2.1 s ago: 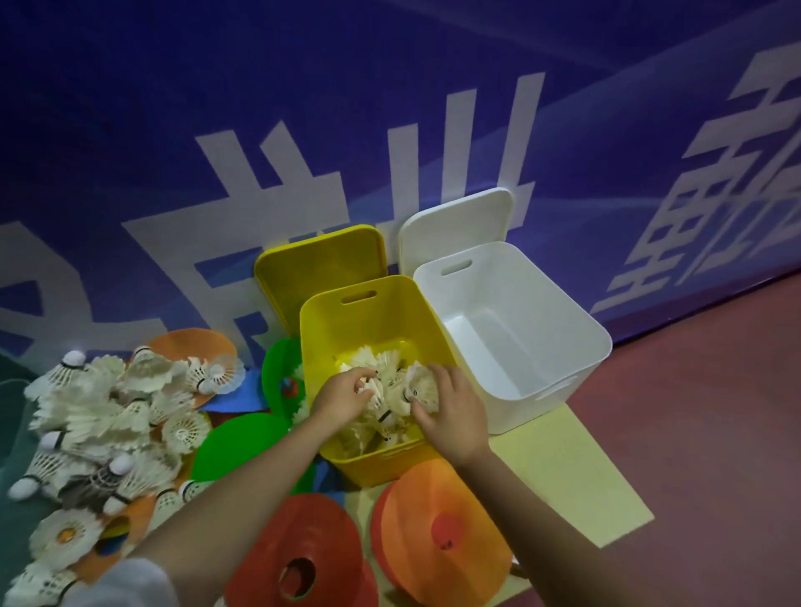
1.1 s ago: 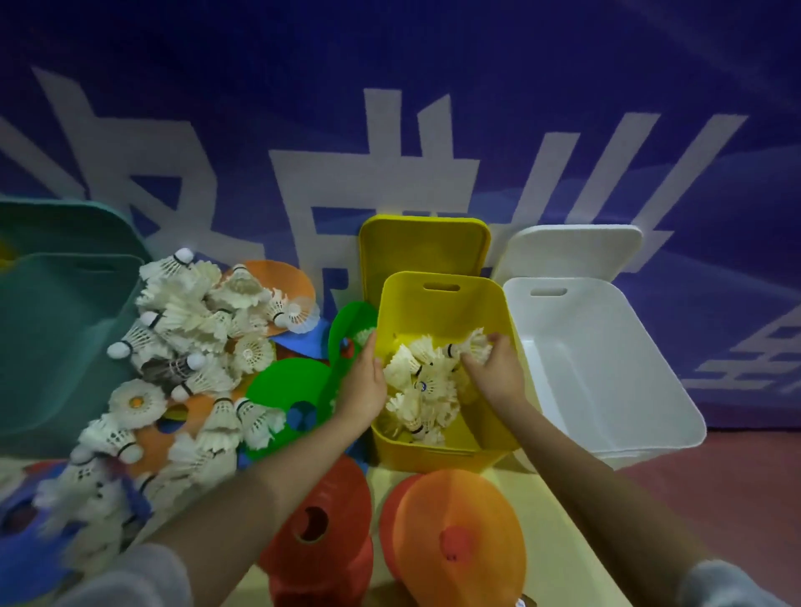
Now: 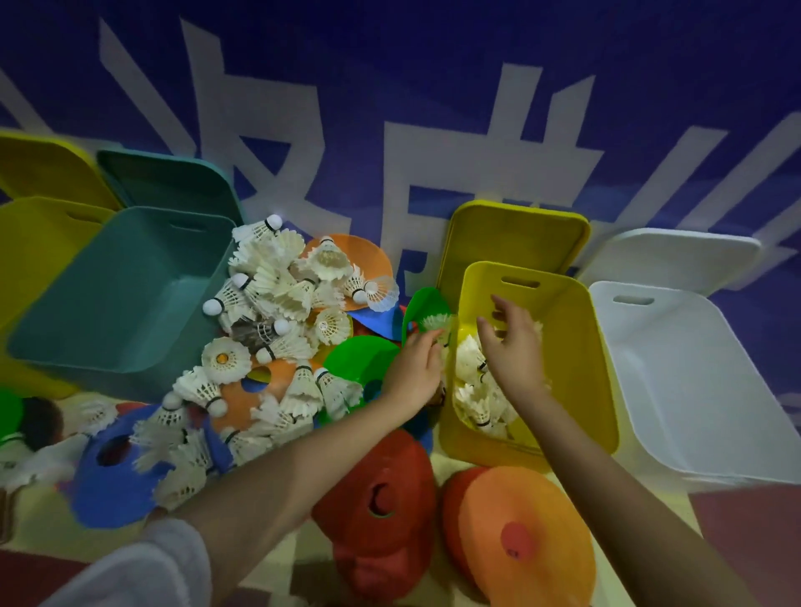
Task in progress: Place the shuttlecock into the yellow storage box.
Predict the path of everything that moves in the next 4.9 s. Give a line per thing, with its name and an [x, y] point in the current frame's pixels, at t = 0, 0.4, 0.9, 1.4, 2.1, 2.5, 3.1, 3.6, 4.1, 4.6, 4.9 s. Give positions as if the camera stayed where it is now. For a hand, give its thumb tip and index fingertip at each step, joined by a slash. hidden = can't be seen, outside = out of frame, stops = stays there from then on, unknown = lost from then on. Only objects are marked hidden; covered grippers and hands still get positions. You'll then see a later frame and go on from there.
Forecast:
white shuttlecock: [302, 390] [301, 386] [299, 381] [316, 365] [428, 336] [512, 355] [483, 357] [495, 361] hidden hidden hidden
white shuttlecock: [338, 392] [338, 392] [330, 386] [370, 389] [522, 360] [611, 389] [598, 389] [590, 393] [535, 408] hidden hidden
left hand: [439, 343]/[442, 327] [293, 362]/[307, 350] [314, 384]/[300, 355] [328, 379]/[317, 344] [435, 356]/[433, 319] [518, 375]/[517, 339] [488, 364]/[478, 350] [478, 344]/[478, 313] [456, 355]/[462, 330] [456, 355]/[461, 330] [371, 362]/[380, 340]
right hand: [481, 317]/[494, 295] [350, 366]/[365, 340] [322, 403]/[343, 366] [364, 389]/[384, 370] [522, 367]/[540, 352] [600, 388]/[623, 374] [585, 389]/[604, 369] [577, 391]/[595, 374] [530, 419]/[532, 389] [531, 389]/[534, 372] [473, 384]/[473, 364]

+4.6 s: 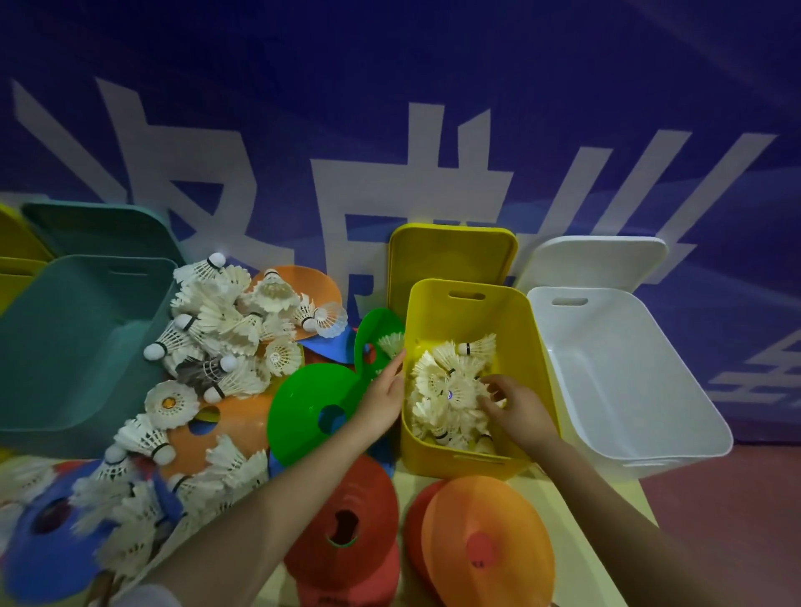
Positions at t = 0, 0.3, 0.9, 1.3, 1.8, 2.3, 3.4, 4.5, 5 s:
white shuttlecock: [225, 456] [225, 456] [225, 456] [224, 458] [214, 441] [321, 383] [442, 342] [437, 354] [437, 354]
white shuttlecock: [250, 472] [250, 472] [250, 472] [253, 475] [278, 446] [421, 382] [496, 395] [487, 414] [485, 419]
left hand: [403, 372]/[406, 347] [318, 389]/[327, 366] [210, 479]/[223, 420] [222, 471]/[241, 422] [211, 447]/[221, 410] [313, 384]/[312, 362] [446, 339]/[430, 325] [411, 361]/[410, 334] [407, 361]/[405, 333]
right hand: [477, 396]/[480, 380] [417, 399]/[416, 379] [252, 491]/[272, 459] [240, 489]/[269, 445] [269, 460]/[289, 429] [414, 395]/[429, 372] [503, 413]/[514, 392] [489, 418]/[493, 399] [477, 419]/[487, 402]

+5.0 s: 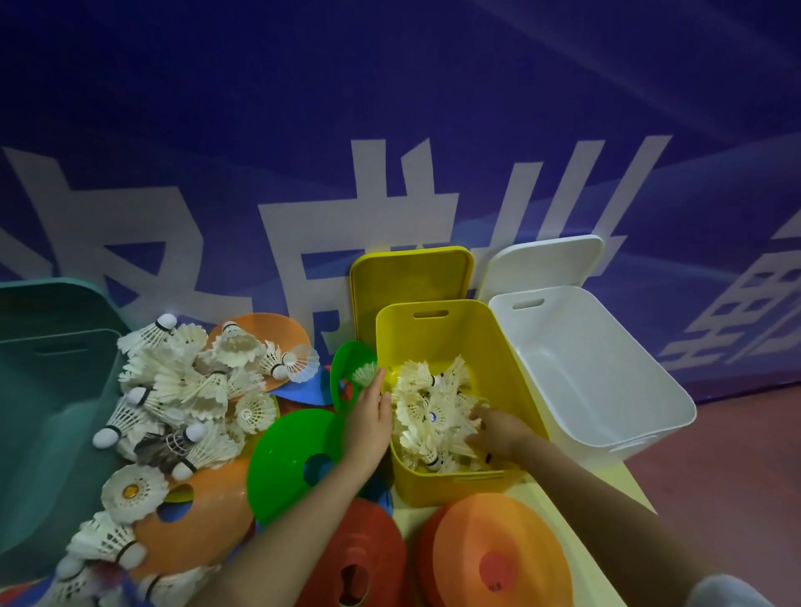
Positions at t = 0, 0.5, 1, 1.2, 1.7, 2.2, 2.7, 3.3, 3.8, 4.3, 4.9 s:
white shuttlecock: [473, 433] [489, 436] [489, 436] [489, 436] [489, 436] [489, 436] [489, 436] [489, 436] hidden hidden hidden
white shuttlecock: [106, 541] [106, 541] [106, 541] [106, 541] [120, 533] [120, 524] [137, 524] [154, 511] [295, 438] [434, 365] [444, 358]
white shuttlecock: hidden hidden [197, 606] outside outside [216, 566] [239, 567] [245, 533] [396, 436] [506, 410] [516, 404]
left hand: [388, 391]/[381, 363] [347, 417]/[349, 396] [111, 535]/[120, 499] [83, 576]/[86, 539] [122, 550]/[82, 516] [134, 538]/[86, 508] [129, 562]/[92, 503] [152, 531]/[126, 480] [296, 453]/[288, 402] [443, 377]/[431, 339] [444, 362]/[436, 335]
right hand: [466, 436]/[472, 416] [417, 439]/[409, 418] [234, 533]/[233, 504] [181, 579]/[201, 521] outside/[201, 556] [219, 568]/[235, 510] [246, 576]/[249, 520] [248, 541]/[272, 485] [398, 438]/[419, 408] [492, 415]/[507, 387] [499, 412]/[509, 387]

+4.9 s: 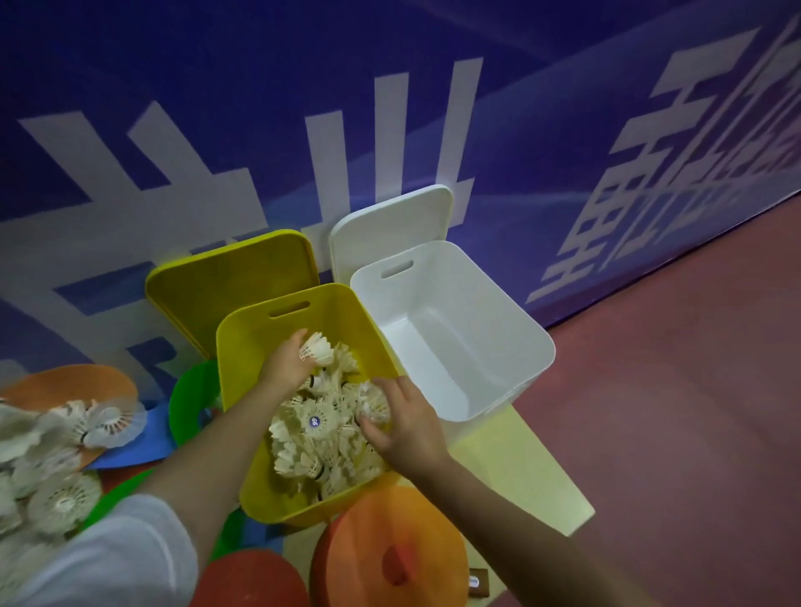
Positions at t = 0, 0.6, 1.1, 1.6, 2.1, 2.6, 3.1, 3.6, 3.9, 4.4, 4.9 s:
white shuttlecock: [372, 403] [365, 404] [344, 379] [324, 368] [302, 408] hidden hidden hidden hidden hidden hidden
white shuttlecock: hidden hidden hidden hidden hidden hidden outside outside outside outside [203, 462]
white shuttlecock: outside outside outside outside outside outside outside outside outside outside [355, 420]
left hand: [315, 358]/[302, 328] [242, 392]/[223, 357] [229, 402]/[216, 373] [227, 402]/[214, 372] [161, 511]/[165, 476] outside outside outside outside outside [217, 470]/[196, 422]
right hand: [359, 414]/[371, 378] [357, 413]/[371, 380] [341, 385]/[348, 354] [322, 379]/[336, 339] [265, 455]/[248, 436] outside outside outside outside outside [344, 435]/[370, 403]

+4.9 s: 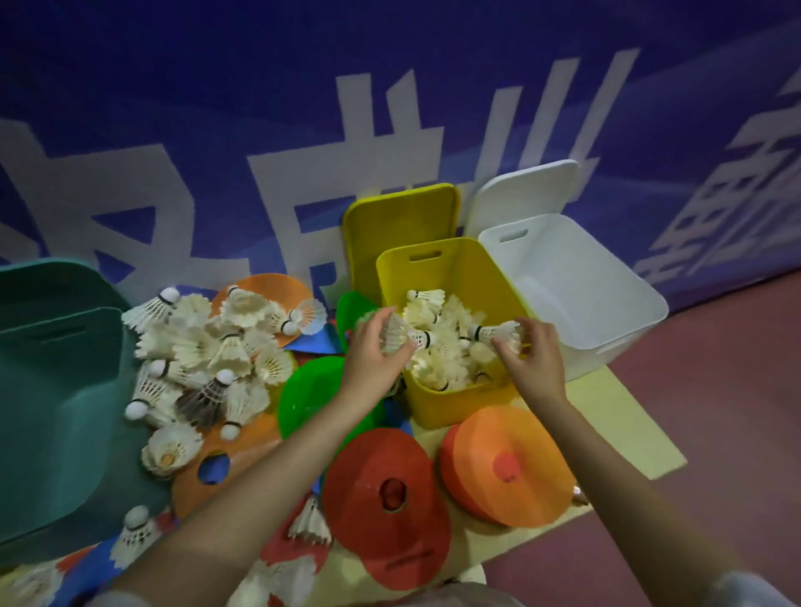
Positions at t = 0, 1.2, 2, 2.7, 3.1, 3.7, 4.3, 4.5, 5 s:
white shuttlecock: [402, 335] [432, 314] hidden hidden hidden hidden hidden hidden hidden
white shuttlecock: [498, 334] [473, 350] hidden hidden hidden hidden hidden hidden hidden
white shuttlecock: outside outside outside outside outside [187, 605] [108, 594] [131, 550] [334, 391]
white shuttlecock: [239, 574] [239, 574] [239, 574] [239, 574] [232, 570] [246, 536] [231, 532] [244, 499] [431, 349]
left hand: [414, 340]/[397, 307] [407, 337]/[391, 308] [317, 414]/[306, 375] outside/[149, 576] outside/[144, 567] outside/[145, 571] outside/[72, 583] [125, 571]/[112, 531] [332, 395]/[316, 366]
right hand: [495, 340]/[513, 321] [471, 360]/[469, 333] [401, 379]/[392, 360] [215, 599]/[247, 539] [209, 597]/[240, 546] [228, 563]/[251, 511] [214, 559]/[233, 509] [233, 527]/[248, 476] [428, 365]/[443, 343]

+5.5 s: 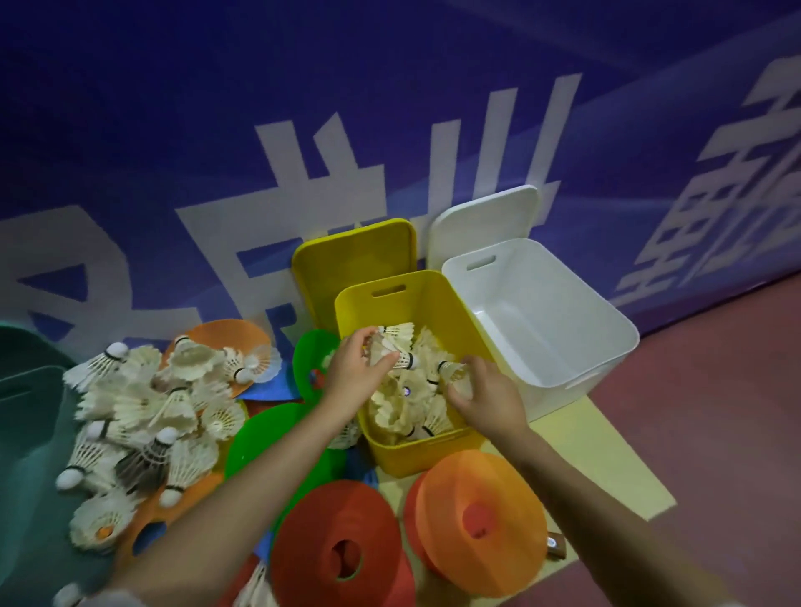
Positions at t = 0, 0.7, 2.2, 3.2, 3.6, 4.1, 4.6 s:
white shuttlecock: [389, 354] [406, 359] hidden hidden hidden hidden hidden
left hand: [398, 351]/[377, 328] [410, 367]/[390, 343] [154, 599]/[173, 569] outside outside outside outside
right hand: [447, 382]/[463, 357] [445, 387]/[460, 369] outside/[228, 602] outside outside outside outside

